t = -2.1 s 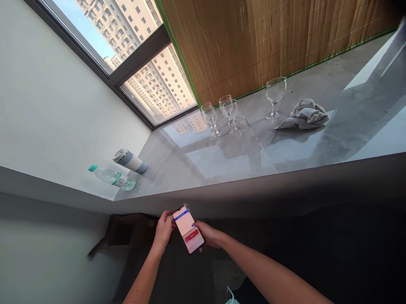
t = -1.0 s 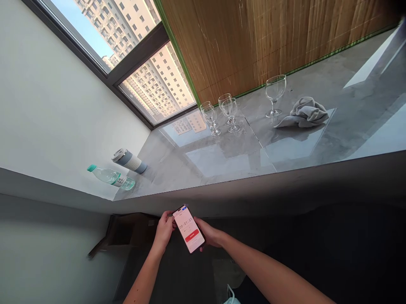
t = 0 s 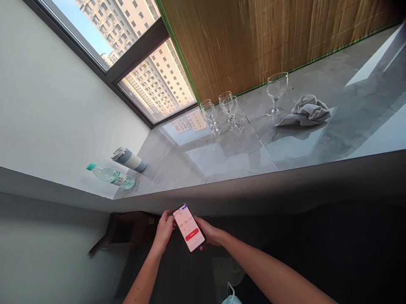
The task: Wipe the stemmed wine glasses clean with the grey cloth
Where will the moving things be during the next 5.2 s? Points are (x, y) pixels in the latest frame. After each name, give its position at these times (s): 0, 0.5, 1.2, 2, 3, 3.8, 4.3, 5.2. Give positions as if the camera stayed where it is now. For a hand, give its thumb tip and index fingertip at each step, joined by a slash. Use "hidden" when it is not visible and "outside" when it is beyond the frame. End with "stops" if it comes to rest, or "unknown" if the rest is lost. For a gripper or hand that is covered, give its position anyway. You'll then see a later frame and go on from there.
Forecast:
right hand: (193, 216)/(185, 234) (193, 216)/(185, 233) (194, 216)/(185, 234) (193, 216)/(185, 234) (194, 216)/(185, 235) (194, 216)/(185, 235) (193, 216)/(185, 235) (197, 256)/(191, 229)

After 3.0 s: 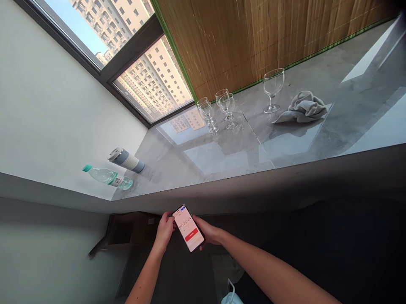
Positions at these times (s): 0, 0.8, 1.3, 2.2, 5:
smartphone: (188, 228) (189, 229) (189, 229) (189, 231) (156, 156)
left hand: (175, 216)/(176, 213) (175, 217)/(176, 214) (176, 217)/(176, 214) (178, 220)/(179, 217) (164, 134)/(156, 133)
right hand: (193, 215)/(184, 234) (193, 215)/(184, 234) (193, 215)/(185, 235) (196, 255)/(190, 229) (229, 165)/(221, 156)

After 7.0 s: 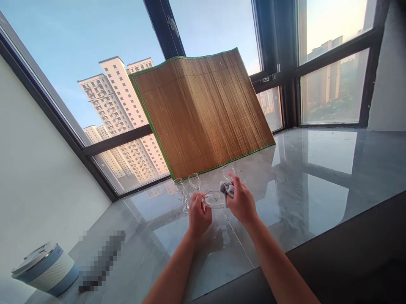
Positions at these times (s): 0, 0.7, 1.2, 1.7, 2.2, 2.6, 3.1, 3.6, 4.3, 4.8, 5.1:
grey cloth: (227, 189) (214, 203) (218, 203) (227, 187) (225, 201) (240, 196) (246, 193) (272, 186) (251, 219) (215, 219) (220, 204)
small stemmed wine glass: (213, 200) (209, 201) (212, 203) (210, 197) (221, 198) (238, 187) (237, 185) stops
small stemmed wine glass: (183, 199) (183, 199) (183, 199) (183, 199) (183, 199) (183, 199) (182, 197) (184, 196) (186, 197) (208, 202) (207, 200)
left hand: (206, 204)/(209, 198) (205, 205)/(209, 195) (210, 209)/(213, 202) (211, 208)/(211, 199) (220, 207)/(222, 195) (196, 195)/(197, 197) (186, 199)/(178, 199) (189, 197)/(184, 194) (193, 200)/(189, 194) (208, 208)/(209, 197) (217, 216)/(220, 206)
right hand: (230, 192)/(227, 174) (219, 202)/(215, 183) (218, 212)/(213, 185) (234, 186)/(239, 175) (221, 205)/(222, 189) (237, 198)/(240, 185) (245, 193)/(249, 184) (275, 183)/(280, 172) (249, 210)/(240, 209) (218, 212)/(212, 192) (229, 199)/(228, 183)

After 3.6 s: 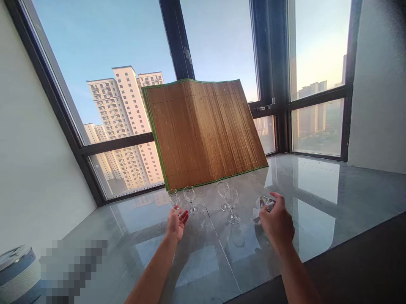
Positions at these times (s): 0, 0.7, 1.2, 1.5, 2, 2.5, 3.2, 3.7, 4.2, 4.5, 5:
grey cloth: (264, 207) (242, 240) (209, 235) (215, 220) (211, 213) (208, 215) (206, 225) (210, 225) (209, 224) (205, 219) (251, 200)
small stemmed wine glass: (177, 209) (180, 210) (202, 217) (200, 215) (204, 215) (199, 217) (200, 223) (202, 224) (200, 225) (198, 221) (208, 202)
left hand: (183, 210)/(178, 206) (187, 213)/(183, 207) (201, 223)/(203, 212) (209, 233)/(213, 222) (207, 224)/(207, 218) (199, 224)/(200, 210) (202, 231)/(205, 219) (201, 235)/(206, 223) (199, 235)/(207, 220) (200, 230)/(204, 217) (212, 212)/(209, 204)
right hand: (267, 205)/(271, 194) (240, 230)/(232, 228) (211, 229)/(207, 207) (223, 216)/(223, 199) (217, 216)/(217, 201) (210, 217)/(213, 202) (204, 229)/(207, 202) (208, 234)/(203, 209) (206, 230)/(201, 208) (206, 223)/(203, 206) (250, 203)/(262, 181)

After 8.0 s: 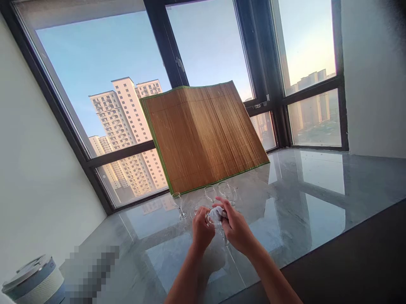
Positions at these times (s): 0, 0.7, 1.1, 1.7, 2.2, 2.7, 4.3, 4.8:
grey cloth: (217, 215) (228, 213) (219, 209) (225, 213) (229, 211) (251, 202) (225, 226) (225, 223)
small stemmed wine glass: (211, 217) (212, 211) (210, 210) (218, 214) (222, 218) (223, 212) (220, 203) (220, 203)
left hand: (210, 221)/(214, 217) (216, 222)/(213, 218) (223, 222)/(225, 209) (232, 224)/(233, 219) (223, 227)/(225, 227) (223, 223)/(221, 220) (186, 211)/(180, 206) (192, 210)/(188, 208)
right hand: (225, 218)/(216, 199) (229, 207)/(229, 199) (220, 215)/(222, 196) (217, 217)/(221, 202) (223, 212)/(225, 201) (249, 198)/(249, 195) (232, 236)/(224, 233) (228, 231)/(222, 227)

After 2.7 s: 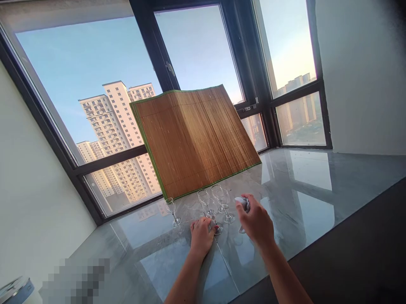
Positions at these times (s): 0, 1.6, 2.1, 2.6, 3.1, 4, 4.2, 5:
grey cloth: (243, 204) (219, 231) (219, 228) (211, 224) (226, 211) (210, 221) (210, 226) (209, 221)
small stemmed wine glass: (214, 217) (209, 209) (209, 209) (209, 209) (209, 209) hidden hidden hidden
small stemmed wine glass: (173, 212) (172, 211) (177, 213) (196, 216) (206, 219) (203, 221) stops
left hand: (216, 227)/(215, 225) (179, 217)/(174, 212) (185, 216)/(182, 214) (193, 219)/(196, 210) (202, 222)/(204, 213) (202, 226)/(203, 214) (203, 229)/(204, 218) (206, 224)/(204, 221)
right hand: (240, 201)/(241, 197) (225, 241)/(218, 238) (221, 236)/(216, 232) (220, 235)/(207, 201) (231, 219)/(222, 197) (218, 229)/(208, 206) (217, 235)/(205, 210) (208, 229)/(204, 209)

